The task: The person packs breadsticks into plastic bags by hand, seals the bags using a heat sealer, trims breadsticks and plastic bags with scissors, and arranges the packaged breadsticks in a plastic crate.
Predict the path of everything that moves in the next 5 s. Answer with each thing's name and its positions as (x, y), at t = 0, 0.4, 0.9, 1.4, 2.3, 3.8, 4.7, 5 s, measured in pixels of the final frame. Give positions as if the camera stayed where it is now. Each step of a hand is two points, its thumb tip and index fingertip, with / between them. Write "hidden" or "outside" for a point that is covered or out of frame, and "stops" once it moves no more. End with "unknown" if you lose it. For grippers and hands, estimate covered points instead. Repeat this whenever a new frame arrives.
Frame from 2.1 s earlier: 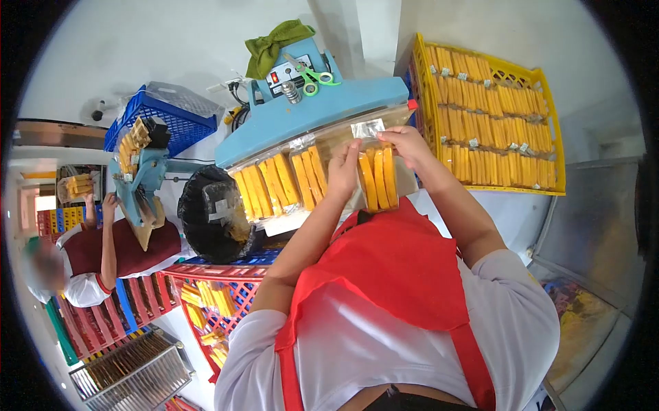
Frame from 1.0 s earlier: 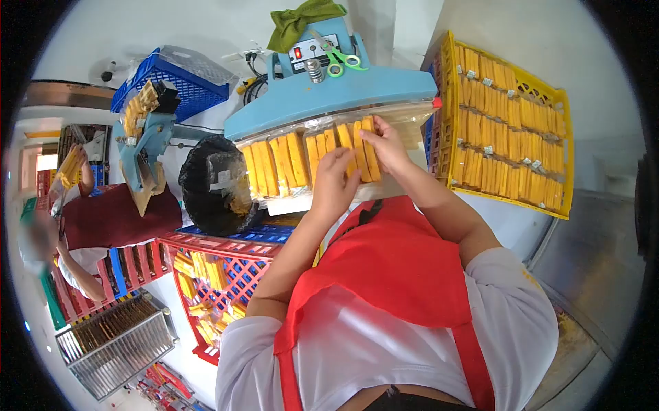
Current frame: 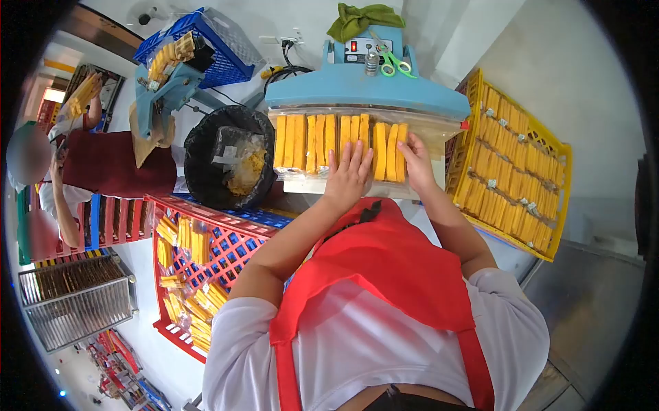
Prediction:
clear bag of breadsticks: hidden hidden hidden hidden (245, 302) (276, 176) (236, 128) (246, 156)
left hand: (366, 175)/(369, 150) (374, 186)/(377, 155) (375, 178)/(381, 151) (373, 185)/(380, 152) (226, 313)/(225, 316) (292, 205)/(188, 198) (210, 149)/(187, 125) (203, 145)/(220, 113)
right hand: (399, 142)/(402, 131) (396, 142)/(407, 130) (399, 136)/(410, 124) (406, 136)/(414, 126) (270, 223)/(245, 206) (267, 132)/(237, 145) (261, 143)/(244, 114) (214, 152)/(197, 107)

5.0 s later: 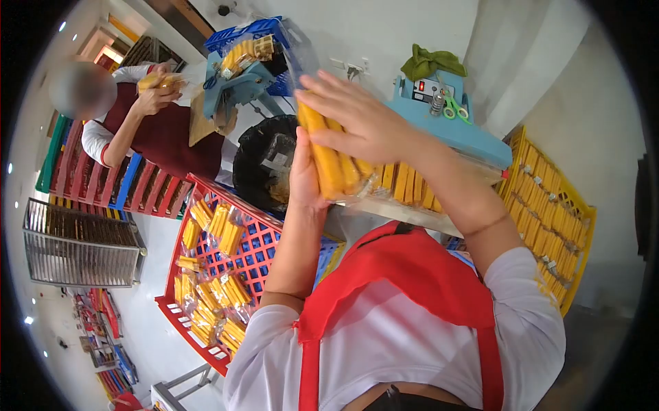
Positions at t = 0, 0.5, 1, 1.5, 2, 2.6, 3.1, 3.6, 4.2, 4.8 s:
clear bag of breadsticks: (332, 152) (331, 145) (515, 163) (505, 200) (505, 223) (497, 225) (499, 225) (494, 223) (483, 199) (485, 194)
left hand: (300, 129)/(319, 109) (314, 123)/(348, 117) (498, 157)/(494, 123) (493, 196)/(495, 187) (496, 205)/(499, 203) (491, 191)/(493, 189) (503, 194)/(507, 191) (493, 196)/(493, 191) (481, 177)/(472, 166) (474, 198)/(468, 174)
right hand: (320, 134)/(311, 94) (306, 115)/(312, 120) (515, 180)/(529, 148) (512, 208)/(513, 201) (513, 213)/(515, 210) (511, 196)/(516, 197) (511, 196)/(511, 193) (505, 193)/(500, 195) (495, 184)/(493, 178) (481, 188)/(487, 177)

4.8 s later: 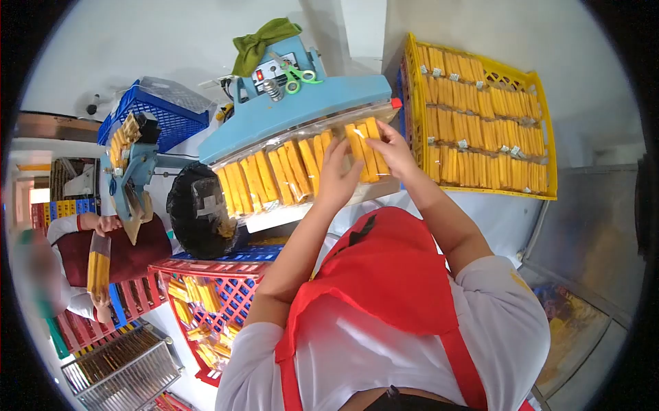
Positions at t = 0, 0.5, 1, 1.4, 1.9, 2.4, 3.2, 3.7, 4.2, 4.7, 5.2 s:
clear bag of breadsticks: (368, 149) (354, 159) (353, 158) (355, 159) (355, 159) (355, 159) (355, 159) (355, 159) (355, 159) hidden hidden
green cloth: (263, 42) (263, 42) (263, 42) (263, 42) (231, 49) (139, 216) (163, 194) (274, 47) (247, 68) stops
clear bag of breadsticks: (209, 297) (209, 297) (209, 297) (209, 297) (209, 297) (209, 297) (209, 297) (206, 290) (215, 291) (182, 309) (178, 306)
left hand: (356, 162)/(337, 139) (249, 256)/(243, 242) (228, 260)/(223, 248) (218, 233)/(216, 225) (133, 195)/(150, 163) (129, 225)/(125, 207) (162, 271)/(173, 258) (208, 298)/(192, 295) (214, 291)/(202, 294) (179, 308)/(159, 326) (162, 335)/(148, 322)
right hand: (368, 140)/(371, 121) (359, 144)/(362, 126) (361, 141)/(366, 125) (363, 114)/(369, 104) (215, 47)/(217, 40) (125, 209)/(126, 204) (140, 199)/(150, 189) (267, 50)/(273, 32) (230, 79)/(234, 57) (167, 260)/(176, 268) (166, 295)/(172, 316)

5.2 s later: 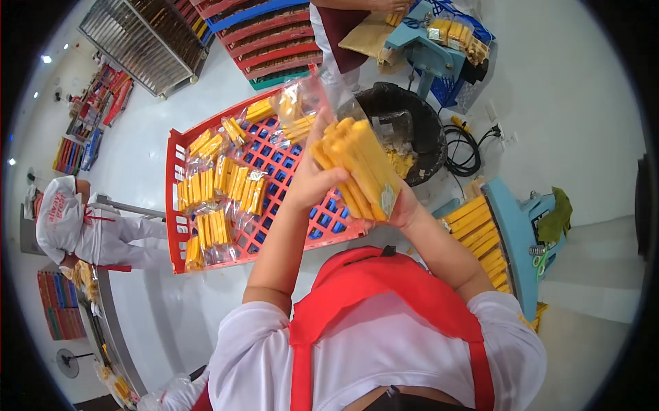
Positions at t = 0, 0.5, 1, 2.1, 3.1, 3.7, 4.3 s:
clear bag of breadsticks: (357, 167) (374, 135) (361, 145) (366, 194) (352, 209) (357, 214) (375, 217)
left hand: (350, 174)/(322, 111) (351, 141)/(331, 109) (360, 153)/(350, 119) (304, 183)/(346, 171) (315, 182)/(339, 183) (320, 190)/(336, 182) (315, 182)/(336, 174)
right hand: (386, 159)/(349, 163) (402, 146)/(378, 133) (393, 157)/(374, 144) (428, 145)/(427, 137) (387, 246)/(387, 194) (387, 248)/(391, 203) (404, 251)/(402, 197)

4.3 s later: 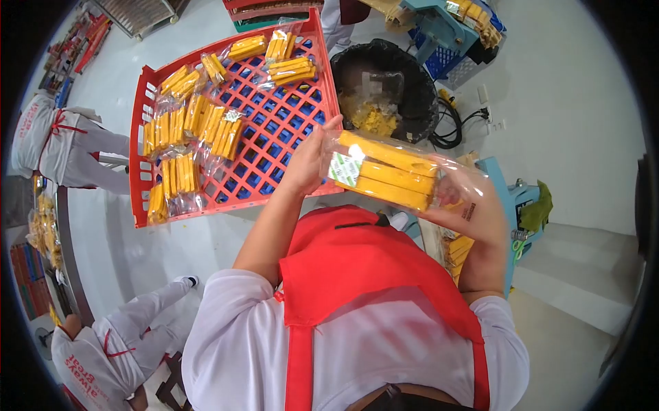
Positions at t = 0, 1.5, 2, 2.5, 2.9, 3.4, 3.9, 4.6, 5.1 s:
clear bag of breadsticks: (384, 172) (388, 169) (392, 161) (436, 134) (402, 114) (422, 91) (422, 130) (434, 145) (409, 130)
left hand: (316, 123)/(339, 118) (349, 131)/(375, 134) (352, 146)/(370, 126) (408, 170)/(406, 90) (412, 140)/(397, 78) (441, 147)/(397, 57) (436, 175)/(410, 74) (414, 111)/(452, 119) (385, 109)/(420, 115)
right hand: (422, 214)/(428, 154) (431, 213)/(437, 155) (450, 189)/(448, 142) (455, 127)/(458, 124) (504, 88)/(492, 84) (452, 119)/(426, 96) (460, 133)/(423, 112) (446, 88)/(417, 77) (414, 98)/(391, 101)

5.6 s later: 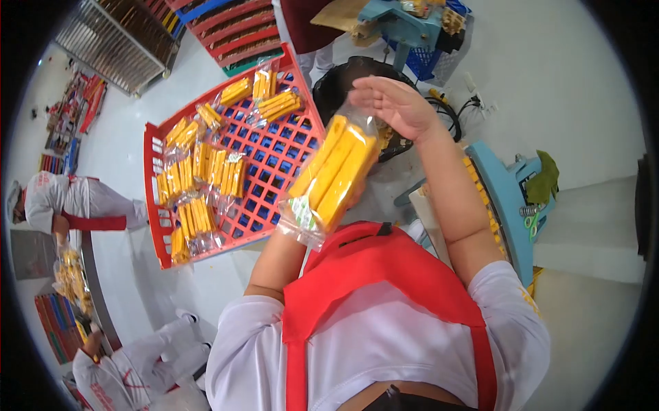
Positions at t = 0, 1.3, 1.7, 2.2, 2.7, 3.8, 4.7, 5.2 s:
clear bag of breadsticks: (333, 173) (327, 195) stops
clear bag of breadsticks: (234, 175) (234, 175) (231, 170) (248, 143) (284, 94) (328, 155) (313, 150) (310, 175)
left hand: (314, 154)/(347, 152) (243, 198)/(246, 204) (222, 191)/(220, 190) (210, 116)/(219, 92) (325, 126)/(229, 102) (264, 133)/(318, 123) (242, 152)/(273, 120) (256, 167)/(279, 129)
right hand: (375, 84)/(356, 89) (344, 177)/(344, 177) (349, 174)/(347, 170) (314, 135)/(299, 148) (341, 110)/(312, 93) (390, 102)/(388, 106) (373, 161)/(355, 147) (367, 180)/(345, 168)

